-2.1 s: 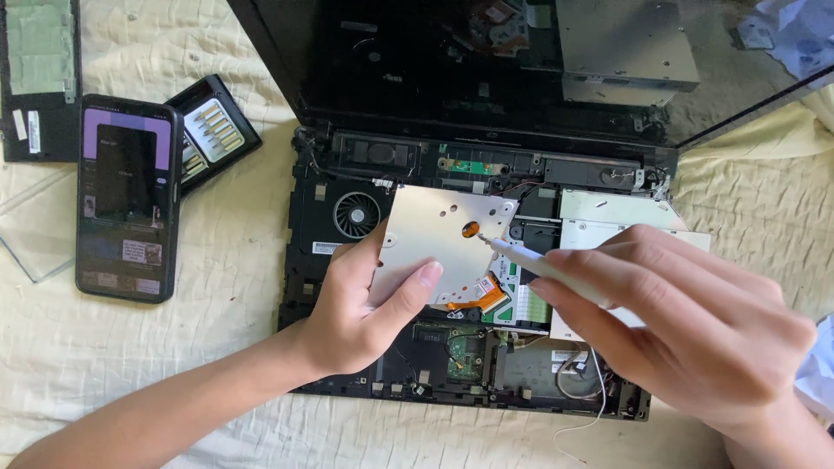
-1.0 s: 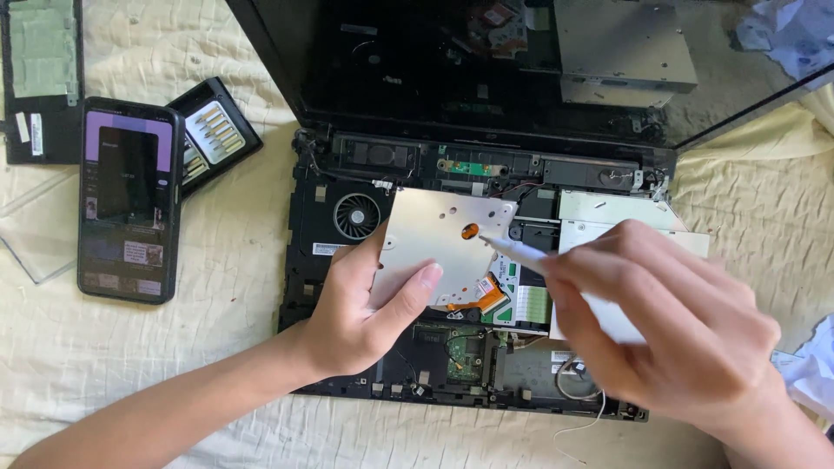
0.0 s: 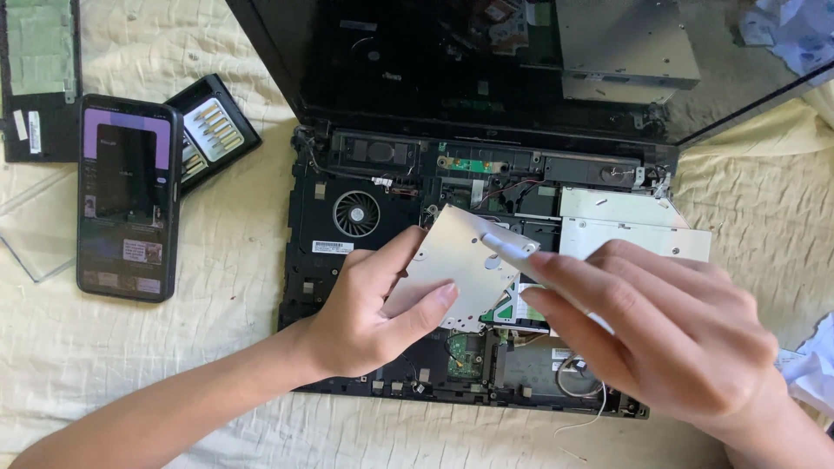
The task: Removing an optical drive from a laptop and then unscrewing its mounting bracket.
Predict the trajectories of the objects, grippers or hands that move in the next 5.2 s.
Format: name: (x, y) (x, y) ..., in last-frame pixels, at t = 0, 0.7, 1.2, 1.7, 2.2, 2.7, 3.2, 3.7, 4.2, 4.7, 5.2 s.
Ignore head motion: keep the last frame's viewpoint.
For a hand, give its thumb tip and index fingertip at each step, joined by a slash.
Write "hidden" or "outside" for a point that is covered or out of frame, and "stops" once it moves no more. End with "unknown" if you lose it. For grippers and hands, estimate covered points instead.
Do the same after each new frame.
perforated silver metal plate: (460, 266) (456, 265) (458, 265) (438, 238) (440, 241) (435, 233) (436, 237) (422, 222) (422, 221) (403, 210) (412, 220)
white precision screwdriver: (534, 262) (514, 260) (575, 310) (573, 287) (544, 266) (561, 261) (542, 268) (528, 285) (502, 282) (509, 280) (497, 286)
left hand: (451, 294)/(444, 282) (452, 295)/(452, 272) (449, 293)/(447, 273) (429, 268)/(435, 225) (434, 270)/(437, 231) (428, 262)/(435, 219) (429, 266)/(436, 226) (417, 253)/(419, 204) (417, 254)/(415, 203) (404, 237)/(398, 186) (412, 247)/(410, 197)
right hand: (543, 280)/(547, 256) (531, 285)/(529, 263) (550, 333)/(601, 323) (573, 272)/(604, 297) (539, 256)/(561, 265) (564, 264)/(584, 252) (523, 259)/(556, 258) (537, 299)/(549, 293) (506, 297)/(522, 284) (523, 296)/(533, 271) (486, 288)/(516, 281)

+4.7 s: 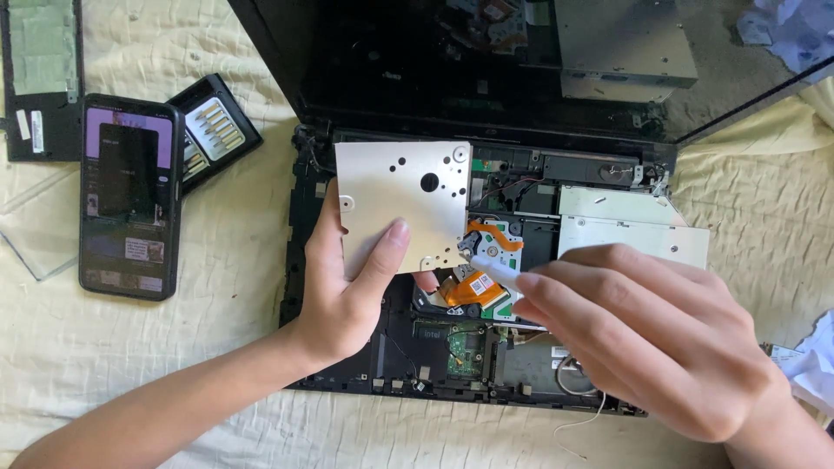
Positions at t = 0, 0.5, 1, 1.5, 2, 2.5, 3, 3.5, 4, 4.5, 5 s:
white precision screwdriver: (508, 278) (497, 284) (484, 283) (479, 287) (499, 282) (478, 283) (491, 288) (541, 293) (517, 295) (496, 281) (479, 273)
left hand: (404, 235)/(398, 185) (412, 245)/(410, 195) (410, 241)/(403, 184) (413, 244)/(409, 193) (411, 241)/(405, 187) (411, 242)/(405, 184) (407, 241)/(401, 187) (396, 226)/(393, 171) (362, 215)/(388, 162) (362, 217)/(390, 168) (362, 219)/(384, 166)
right hand: (522, 294)/(532, 268) (485, 286)/(516, 279) (498, 321)/(507, 289) (472, 306)/(501, 290) (515, 300)/(517, 295) (497, 302)/(495, 295) (499, 289)/(517, 288) (538, 304)/(554, 289) (525, 306)/(533, 297) (514, 296)/(514, 287) (524, 294)/(490, 265)

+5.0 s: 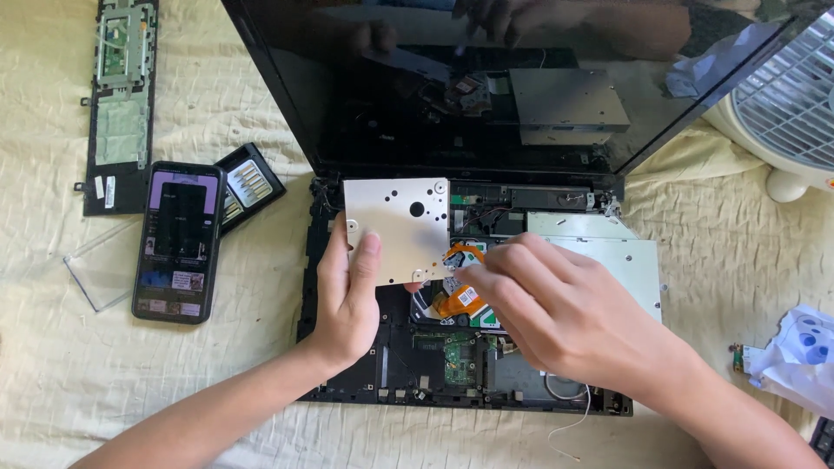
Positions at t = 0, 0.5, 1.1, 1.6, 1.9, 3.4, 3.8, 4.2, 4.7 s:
perforated silver metal plate: (397, 231) (406, 238) (407, 241) (401, 235) (405, 236) (383, 202) (384, 207) (388, 211) (405, 221)
white precision screwdriver: (460, 274) (447, 282) (430, 289) (439, 291) (428, 292) hidden hidden (492, 288) (452, 265)
left hand: (372, 241)/(388, 205) (380, 249)/(398, 218) (378, 247)/(395, 224) (375, 240)/(393, 224) (379, 242)/(393, 218) (386, 240)/(377, 208) (393, 245)/(375, 207) (376, 240)/(357, 174) (394, 250)/(373, 200)
right hand: (498, 292)/(466, 262) (473, 296)/(454, 276) (446, 302)/(440, 288) (473, 312)/(443, 292) (460, 312)/(435, 293) unknown

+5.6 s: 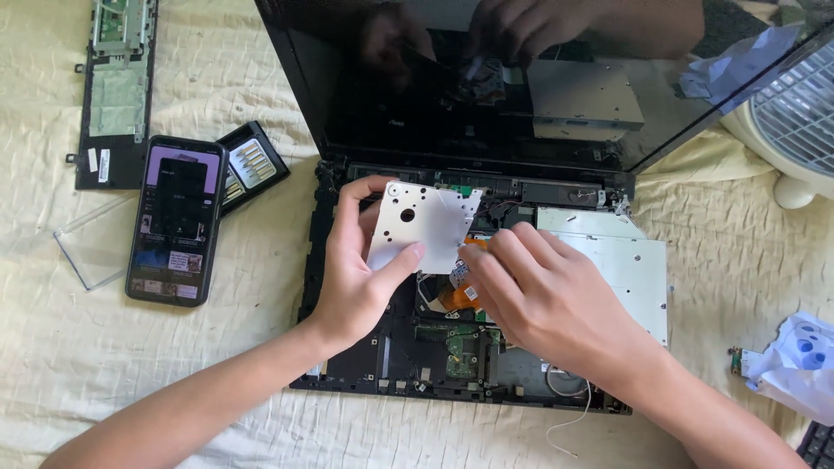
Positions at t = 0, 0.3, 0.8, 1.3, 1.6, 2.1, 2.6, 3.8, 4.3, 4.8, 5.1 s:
perforated silver metal plate: (422, 228) (417, 229) (406, 213) (421, 221) (422, 222) (420, 219) (394, 187) (440, 213) (447, 218) (455, 218) (455, 221)
white precision screwdriver: (463, 248) (458, 246) (457, 279) (447, 280) (444, 275) (450, 280) (553, 228) hidden hidden hidden hidden
left hand: (418, 256)/(395, 189) (404, 242)/(418, 211) (376, 214)/(390, 200) (402, 240)/(402, 199) (404, 245)/(399, 203) (405, 251)/(395, 193) (388, 236)/(378, 187) (412, 243)/(419, 204) (420, 246)/(426, 209) (420, 244)/(430, 212) (420, 252)/(439, 219)
right hand: (480, 277)/(468, 246) (495, 276)/(461, 238) (468, 284)/(468, 279) (461, 288)/(457, 278) (458, 284)/(454, 274) (458, 294)/(437, 277) (570, 231)/(570, 223) (531, 296)/(505, 261) (518, 307)/(499, 278) (513, 304)/(496, 276) (512, 307)/(498, 283)

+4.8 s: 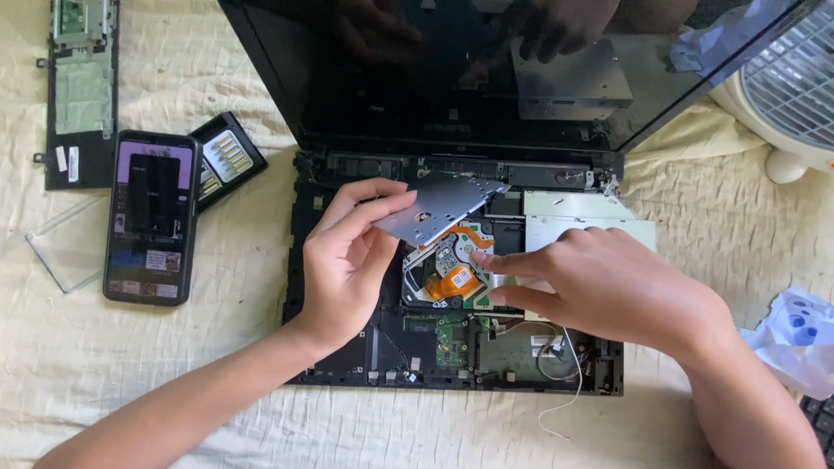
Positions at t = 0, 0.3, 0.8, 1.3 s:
perforated silver metal plate: (440, 207) (440, 210) (453, 222) (454, 247)
left hand: (405, 235)/(414, 202) (405, 243)/(424, 208) (411, 249)/(429, 216) (424, 274)/(426, 195)
right hand: (504, 294)/(486, 267) (503, 297)/(488, 274) (500, 302)/(494, 282) (505, 300)/(513, 295)

